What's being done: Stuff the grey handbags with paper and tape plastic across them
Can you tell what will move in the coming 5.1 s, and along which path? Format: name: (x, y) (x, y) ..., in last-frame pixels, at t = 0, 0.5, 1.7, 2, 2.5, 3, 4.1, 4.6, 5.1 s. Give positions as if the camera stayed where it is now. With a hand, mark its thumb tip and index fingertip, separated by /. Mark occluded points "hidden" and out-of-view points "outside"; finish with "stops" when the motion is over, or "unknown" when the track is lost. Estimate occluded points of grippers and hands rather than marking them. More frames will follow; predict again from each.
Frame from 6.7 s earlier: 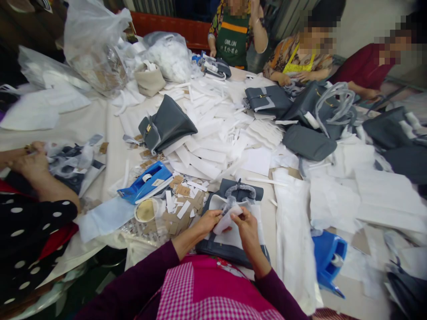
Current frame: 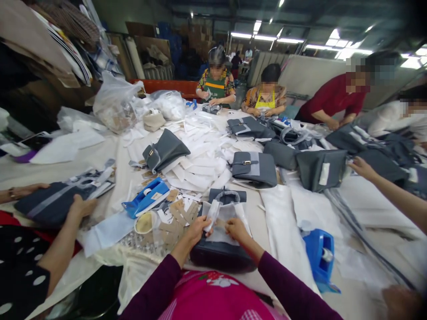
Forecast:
left hand: (214, 220)/(214, 222) (213, 220)/(215, 221) (216, 226)/(215, 224) (215, 220)/(215, 225) (214, 221)/(215, 224) (209, 222)/(213, 226) (219, 220)/(217, 218) stops
right hand: (226, 228)/(226, 229) (215, 219)/(218, 224) (215, 216)/(213, 220) (216, 217)/(210, 213) (213, 218)/(212, 223) (215, 220)/(211, 225) (343, 268)/(341, 271) (348, 286)/(348, 283) (352, 310)/outside

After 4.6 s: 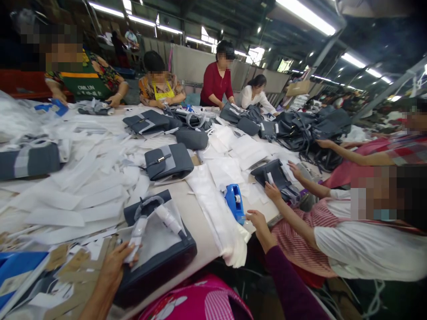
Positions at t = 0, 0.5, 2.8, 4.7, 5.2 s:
grey handbag with paper-wrapped straps: (156, 246) (155, 247) (155, 249) (142, 228) (142, 228)
grey handbag with gold clasp and white sheet under its flap: (169, 162) (169, 162) (169, 162) (175, 151) (77, 160)
left hand: (139, 245)/(136, 244) (137, 244)/(132, 241) (127, 249)/(127, 247) unknown
right hand: (246, 215)/(247, 212) (251, 228)/(254, 235) unknown

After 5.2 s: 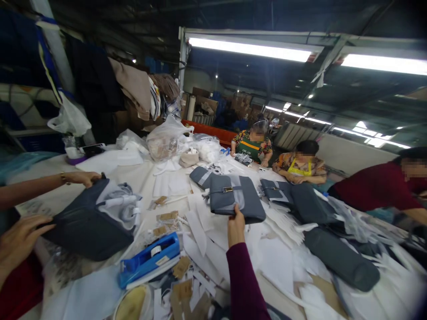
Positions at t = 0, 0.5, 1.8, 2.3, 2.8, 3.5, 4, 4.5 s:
grey handbag with gold clasp and white sheet under its flap: (236, 197) (212, 203) stops
right hand: (238, 203)/(235, 203) (224, 226)/(223, 226) outside outside outside outside outside outside

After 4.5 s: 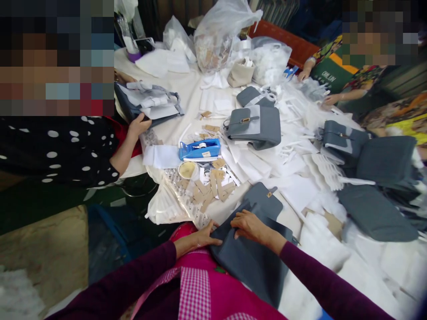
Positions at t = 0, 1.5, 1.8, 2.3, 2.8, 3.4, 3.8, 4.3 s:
grey handbag with paper-wrapped straps: (252, 244) (254, 236) (251, 233) (253, 234) (253, 232) (274, 241) (272, 238) (267, 229)
left hand: (221, 244)/(220, 230) (239, 207)/(242, 204) (238, 199)/(237, 201) (245, 200)/(243, 193) (255, 209)/(253, 195) (305, 244)/(299, 229) (299, 230)/(299, 223) (296, 250)/(291, 240)
right hand: (232, 238)/(235, 233) (227, 223)/(232, 225) (226, 215)/(229, 218) (235, 212)/(235, 199) (305, 287)/(302, 275) (267, 269)/(298, 268) (266, 264)/(280, 247) (271, 260)/(270, 254)

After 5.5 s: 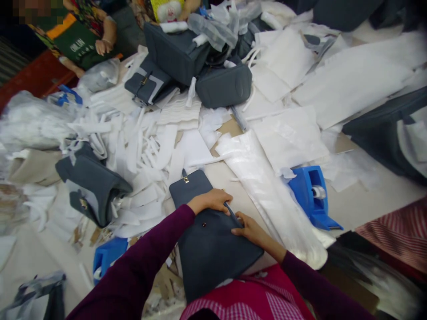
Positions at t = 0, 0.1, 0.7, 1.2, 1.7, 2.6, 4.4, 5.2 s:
grey handbag with paper-wrapped straps: (212, 236) (213, 233) (203, 241) (203, 242) (207, 238) stops
left hand: (228, 215)/(227, 206) (229, 212)/(228, 205) (173, 229)/(171, 220) (188, 236)/(182, 227) (201, 234)/(194, 219) (208, 233)/(196, 219) (204, 231)/(196, 219) (205, 233)/(191, 220)
right hand: (233, 232)/(233, 221) (235, 228)/(234, 216) (217, 232)/(205, 226) (208, 238)/(193, 234) (206, 240)/(194, 234) (188, 203)/(188, 206) (288, 256)/(278, 256) (193, 205)/(193, 210)

